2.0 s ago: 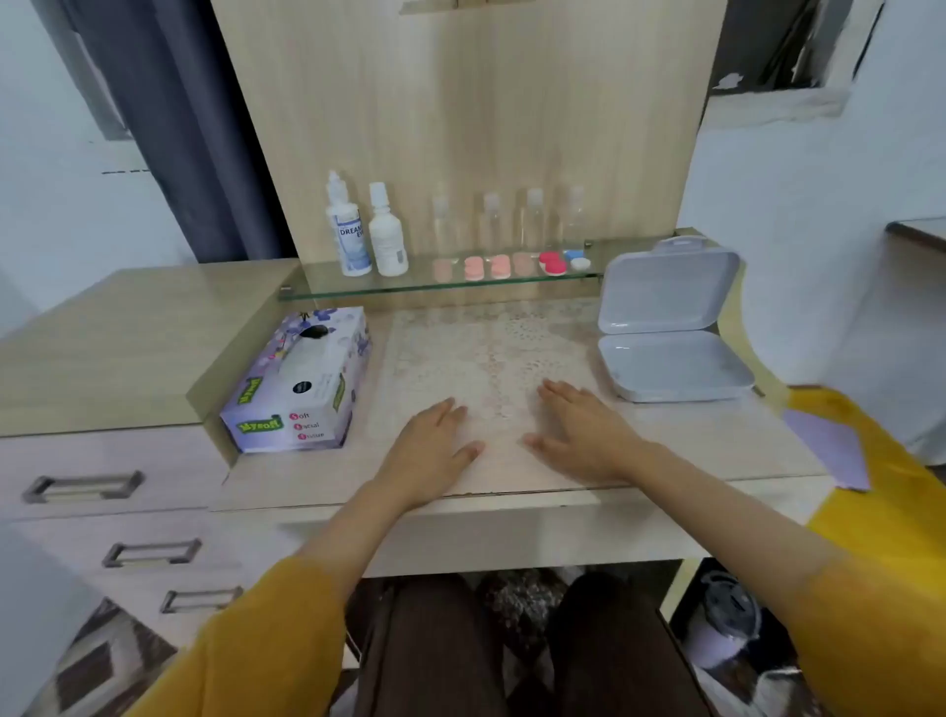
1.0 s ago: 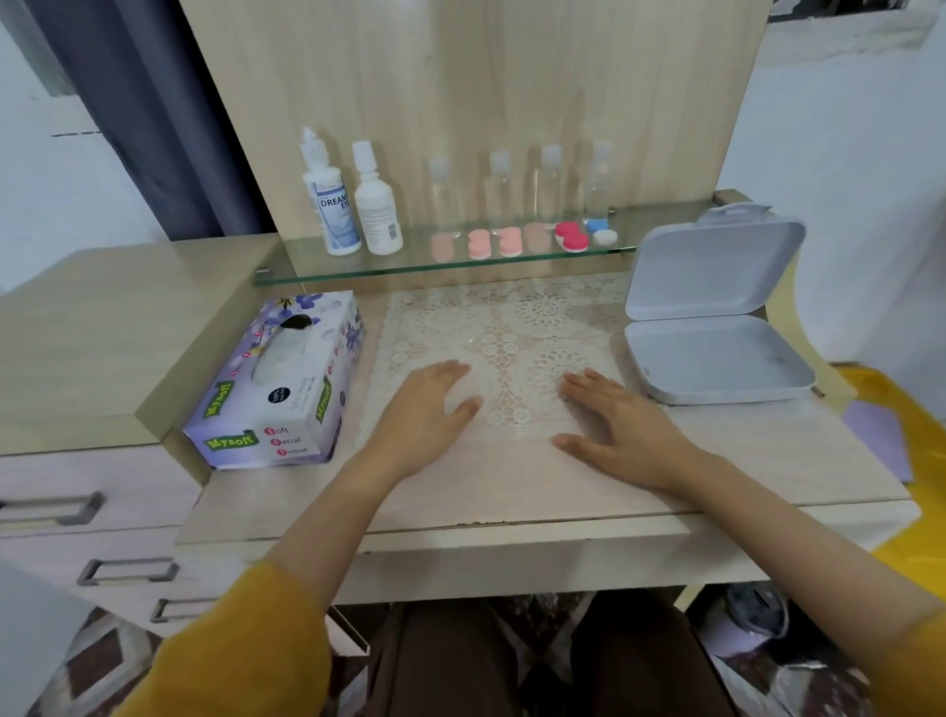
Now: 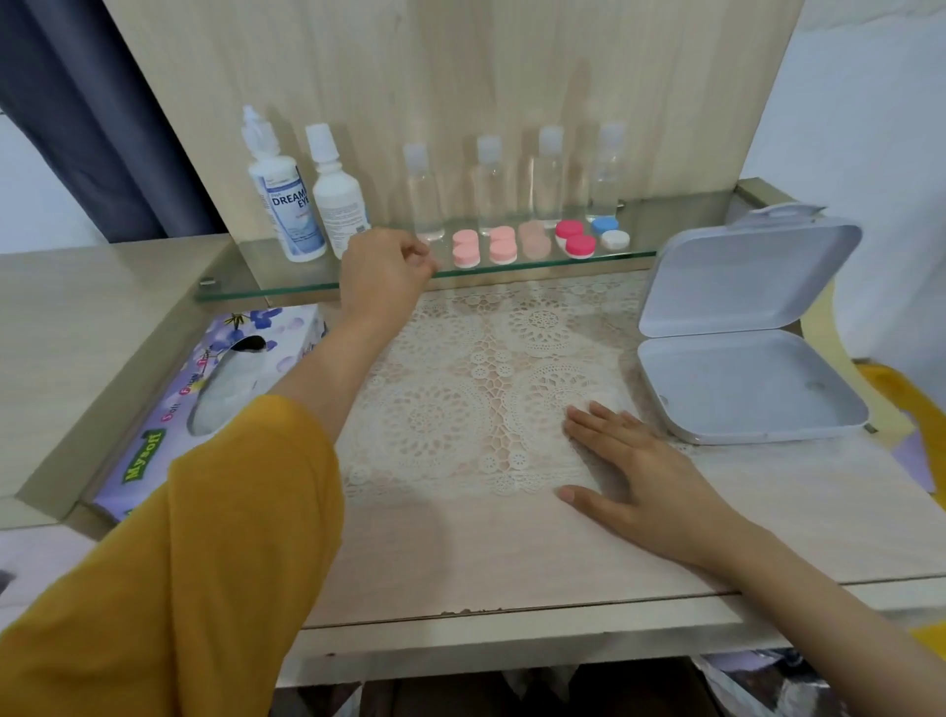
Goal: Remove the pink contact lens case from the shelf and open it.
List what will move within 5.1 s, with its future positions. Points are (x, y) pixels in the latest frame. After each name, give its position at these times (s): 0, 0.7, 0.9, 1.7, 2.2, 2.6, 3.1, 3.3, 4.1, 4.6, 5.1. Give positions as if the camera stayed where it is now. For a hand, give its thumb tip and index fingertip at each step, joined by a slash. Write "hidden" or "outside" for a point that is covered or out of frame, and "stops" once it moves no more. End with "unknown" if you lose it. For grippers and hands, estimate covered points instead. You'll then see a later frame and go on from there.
clear contact lens case base: (447, 328) (492, 447) (510, 494) (515, 496) (521, 495) (523, 490) (524, 491) (522, 493) stops
pale pink lens case cap: (443, 333) (480, 454) (494, 496) (496, 492) (502, 490) (504, 486) (505, 486) (503, 487) (454, 494) (462, 500) (462, 500)
pale pink lens case cap: (452, 317) (504, 435) (528, 486) (533, 493) stops
left hand: (432, 252)/(423, 243) (489, 458)/(487, 426) (505, 508)/(511, 470) (503, 496)/(515, 456) (521, 493)/(511, 464) (507, 495)/(507, 464) (525, 494)/(517, 458) (508, 490)/(525, 444) (475, 504)/(469, 466) (520, 496)/(509, 459) (521, 500)/(508, 464)
right hand: (560, 489)/(552, 410) (555, 489)/(557, 410) (555, 488)/(557, 412) (521, 502)/(516, 467) (534, 496)/(523, 472) (536, 492)/(523, 471) (533, 493)/(522, 473) (531, 494)/(520, 470) (533, 493)/(519, 466) (517, 500)/(519, 462) (524, 504)/(533, 480)

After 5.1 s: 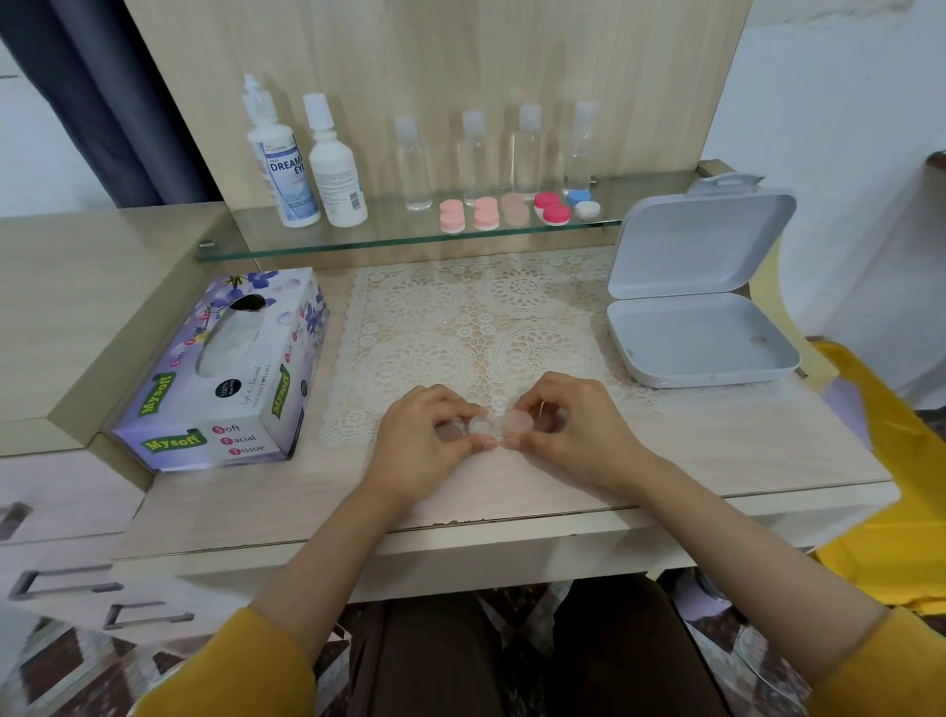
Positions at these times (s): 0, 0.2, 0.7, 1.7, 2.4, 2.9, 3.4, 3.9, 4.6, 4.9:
clear contact lens case base: (498, 427) (497, 427) (498, 429) (495, 427) (493, 427) (495, 425) (496, 424) (539, 396) (725, 320) (724, 326)
pale pink lens case cap: (517, 424) (516, 424) (517, 425) (514, 421) (537, 407) (552, 421) stops
left hand: (502, 435)/(491, 406) (509, 434)/(494, 412) (510, 436)/(493, 412) (505, 434)/(491, 411) (498, 430)/(490, 404) (496, 429)/(485, 399) (497, 429)/(486, 397) (492, 418)/(481, 387) (595, 442)/(566, 384) (584, 438)/(568, 382)
right hand: (504, 439)/(512, 419) (509, 437)/(510, 418) (502, 436)/(513, 418) (513, 431)/(499, 408) (536, 408)/(526, 401) (510, 434)/(515, 389) (502, 432)/(504, 405) (542, 391)/(549, 367) (724, 327)/(728, 304) (728, 343)/(719, 314)

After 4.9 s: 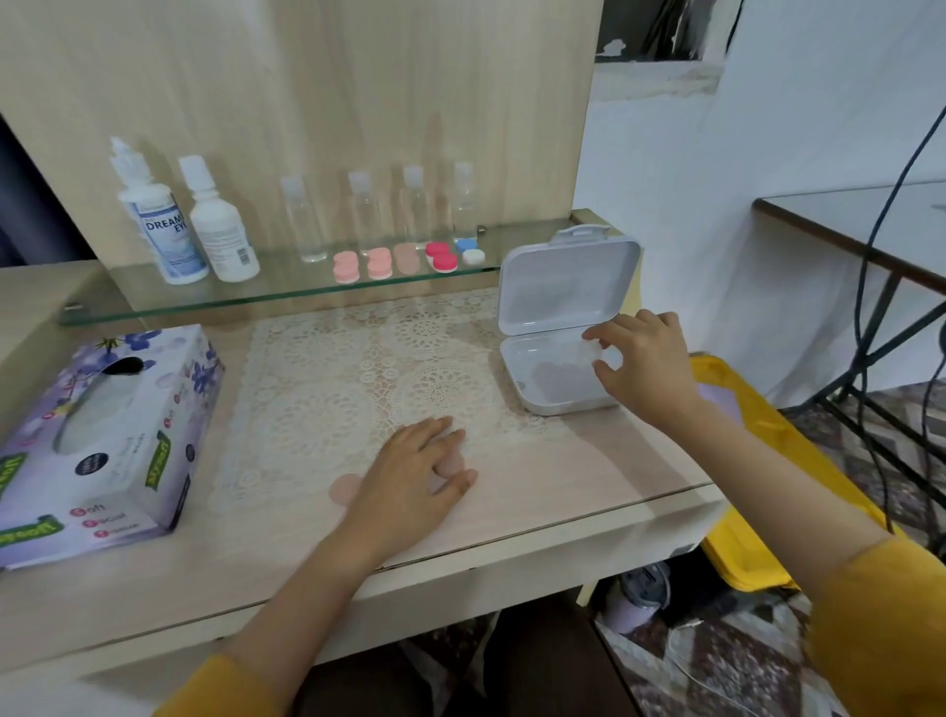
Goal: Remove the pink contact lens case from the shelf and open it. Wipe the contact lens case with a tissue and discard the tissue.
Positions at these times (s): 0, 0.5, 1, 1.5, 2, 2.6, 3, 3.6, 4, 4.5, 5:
clear contact lens case base: (597, 355) (593, 357) (593, 356) (576, 356) (395, 452) stops
white tissue: (99, 412) (99, 412) (99, 412) (99, 412) (99, 412) (99, 412) (99, 412) (99, 412) (109, 398) (104, 403) (97, 377)
left hand: (476, 472)/(466, 418) (475, 472)/(467, 419) (477, 472)/(468, 418) (477, 459)/(467, 413) (317, 450)/(319, 423) (259, 400)/(270, 380) (104, 413)/(120, 390) (67, 402)/(114, 388) (106, 408)/(114, 411) (75, 403)/(98, 412) (77, 314)/(88, 303)
right hand: (603, 369)/(591, 344) (598, 370)/(585, 344) (601, 367)/(586, 341) (566, 367)/(578, 345) (402, 444)/(405, 424) (401, 467)/(412, 432) stops

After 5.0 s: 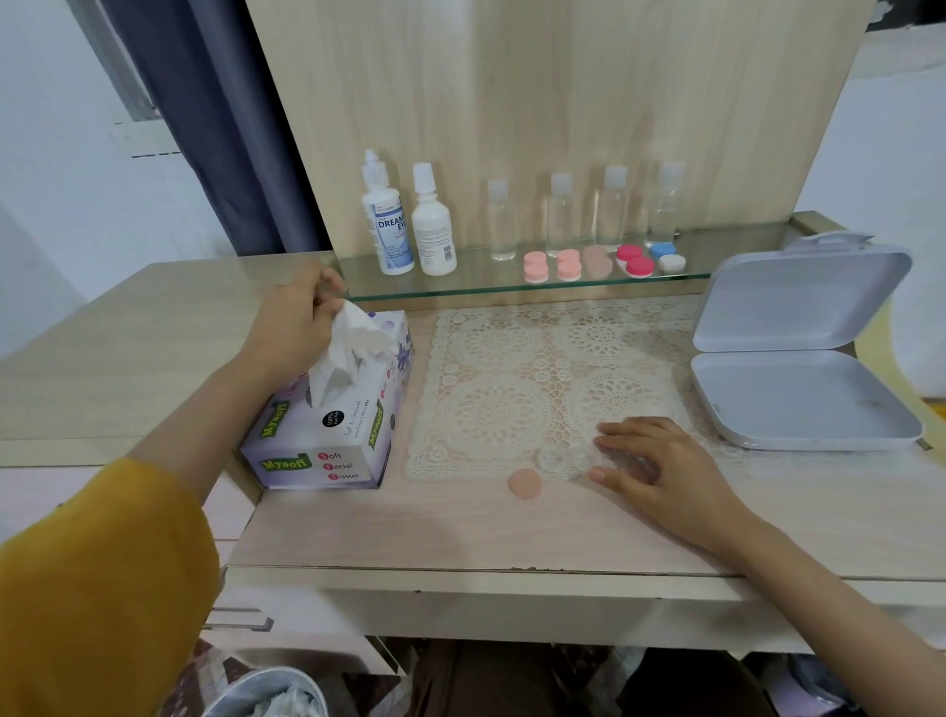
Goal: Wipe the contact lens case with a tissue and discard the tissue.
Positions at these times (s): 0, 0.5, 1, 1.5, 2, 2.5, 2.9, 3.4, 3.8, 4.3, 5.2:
white tissue: (349, 349) (457, 386) (535, 417) (533, 423) (538, 405) (498, 447) (513, 470) (541, 462) (543, 464) (552, 464) (546, 455)
left hand: (333, 295)/(340, 287) (479, 348)/(488, 312) (514, 404)/(516, 396) (512, 392)/(535, 366) (563, 420)/(550, 384) (511, 407)/(510, 407) (525, 441)/(531, 438) (535, 441)/(543, 442) (567, 482)/(556, 455) (555, 449)/(553, 446) (556, 462)/(556, 459)
right hand: (591, 469)/(589, 440) (585, 384)/(587, 366) (561, 405)/(563, 407) (542, 417)/(538, 372) (540, 412)/(547, 414) (572, 435)/(565, 413) (569, 460)/(571, 421) (579, 464)/(578, 458) (576, 465)/(578, 456) (574, 465)/(568, 450) (578, 466)/(572, 445)

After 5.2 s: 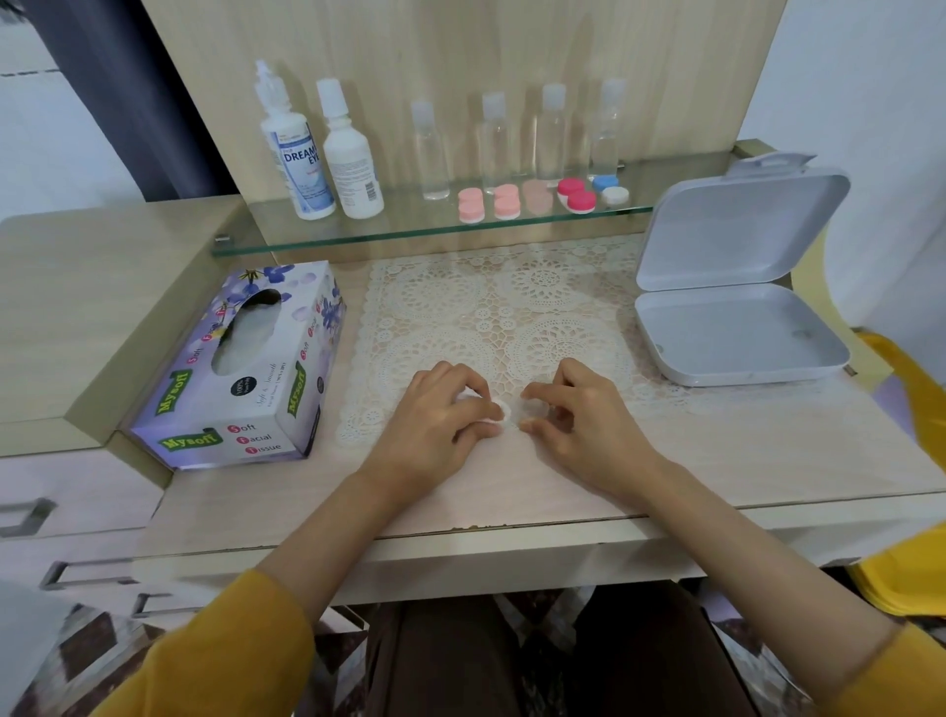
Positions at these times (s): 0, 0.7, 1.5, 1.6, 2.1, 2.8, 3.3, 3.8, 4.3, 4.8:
clear contact lens case base: (517, 411) (519, 411) (519, 410) (519, 411) (518, 411) (519, 405) (528, 381) (511, 383) (490, 385) (510, 406)
white tissue: (485, 409) (482, 418) (484, 410) (483, 410) (485, 418) (477, 406) (465, 422) (480, 427) (569, 407) (564, 422)
left hand: (498, 416)/(499, 412) (496, 415)/(494, 395) (494, 412)/(500, 404) (492, 413)/(498, 407) (485, 409)/(488, 403) (490, 406)/(491, 400) (483, 379)/(482, 375) (498, 385)/(501, 378) (484, 395)/(476, 366) (510, 419)/(505, 386)
right hand: (522, 417)/(515, 396) (521, 417)/(514, 394) (521, 417)/(518, 397) (521, 417)/(518, 397) (519, 419)/(514, 396) (525, 415)/(521, 396) (529, 387)/(540, 359) (496, 387)/(502, 369) (556, 374)/(577, 372) (526, 410)/(530, 403)

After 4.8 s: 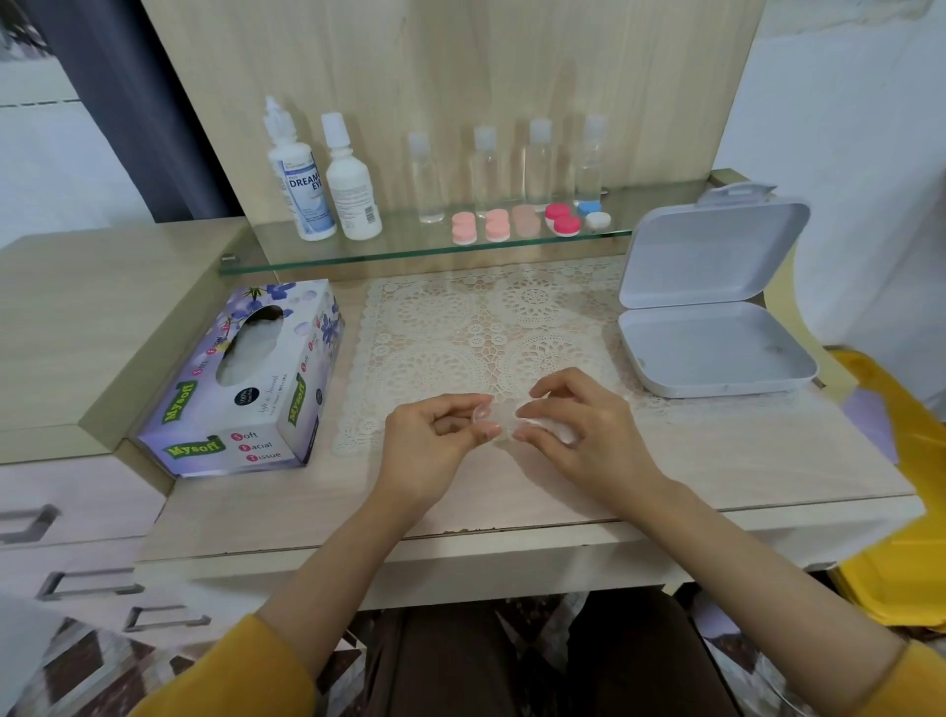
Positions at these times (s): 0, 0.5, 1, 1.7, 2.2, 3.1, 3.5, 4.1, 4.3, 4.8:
clear contact lens case base: (498, 414) (497, 418) (498, 423) (500, 427) (499, 428) (487, 408) (486, 394) (495, 395) (526, 401) (515, 408)
white tissue: (550, 430) (551, 413) (543, 434) (544, 438) (545, 441) (564, 434) (545, 424) (516, 422) (503, 435) (500, 465)
left hand: (500, 428)/(494, 396) (499, 432)/(491, 399) (496, 435)/(491, 403) (500, 439)/(495, 408) (500, 439)/(495, 408) (482, 418)/(475, 395) (490, 393)/(477, 385) (484, 418)/(471, 397) (452, 406)/(454, 402) (482, 432)/(481, 420)
right hand: (514, 419)/(518, 412) (536, 400)/(525, 395) (520, 428)/(517, 417) (513, 432)/(522, 424) (523, 419)/(526, 422) (539, 414)/(532, 408) (499, 421)/(499, 412) (509, 426)/(511, 406) (535, 402)/(532, 397) (526, 407)/(519, 393)

